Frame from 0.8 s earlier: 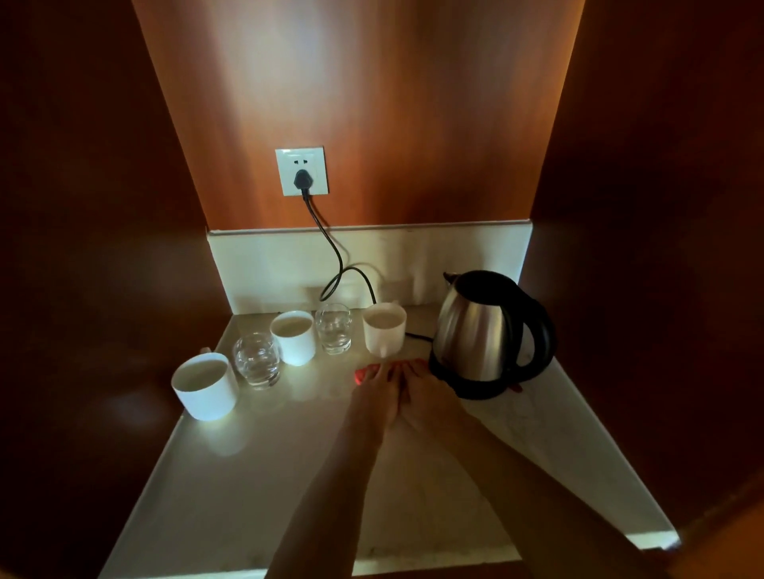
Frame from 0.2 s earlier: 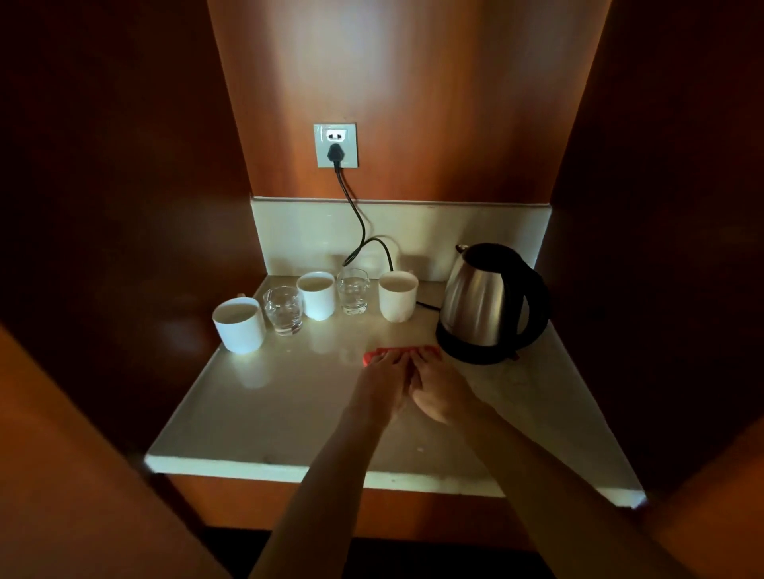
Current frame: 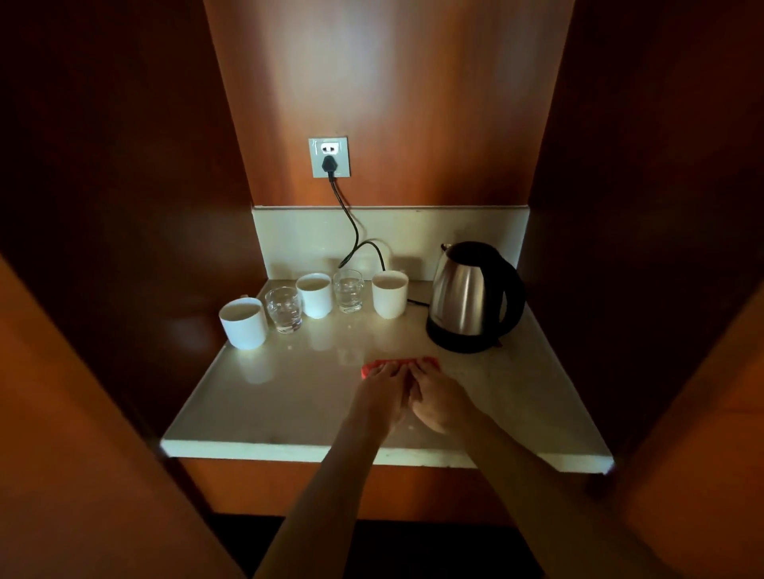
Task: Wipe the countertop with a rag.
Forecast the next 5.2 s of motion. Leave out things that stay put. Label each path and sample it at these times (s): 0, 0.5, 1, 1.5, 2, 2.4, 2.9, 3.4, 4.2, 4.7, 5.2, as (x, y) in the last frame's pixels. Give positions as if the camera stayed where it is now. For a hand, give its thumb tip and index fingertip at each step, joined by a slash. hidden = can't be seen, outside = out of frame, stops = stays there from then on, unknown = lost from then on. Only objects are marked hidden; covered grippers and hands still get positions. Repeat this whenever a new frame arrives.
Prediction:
red rag: (401, 372) (394, 432) (341, 373) (338, 324) (322, 354) (233, 391) (265, 366) (328, 327) (401, 353) (387, 383) (246, 395)
left hand: (414, 387)/(412, 370) (395, 445)/(401, 422) (344, 387)/(345, 367) (341, 330)/(342, 323) (322, 361)/(330, 348) (227, 400)/(238, 385) (263, 376)/(273, 366) (325, 330)/(335, 327) (399, 358)/(407, 354) (383, 405)/(389, 404) (239, 417)/(246, 411)
right hand: (411, 381)/(412, 361) (401, 440)/(403, 410) (343, 378)/(348, 368) (341, 328)/(345, 330) (322, 360)/(328, 346) (238, 417)/(251, 402) (272, 371)/(279, 361) (336, 333)/(343, 334) (406, 362)/(413, 342) (382, 395)/(387, 364) (250, 436)/(260, 420)

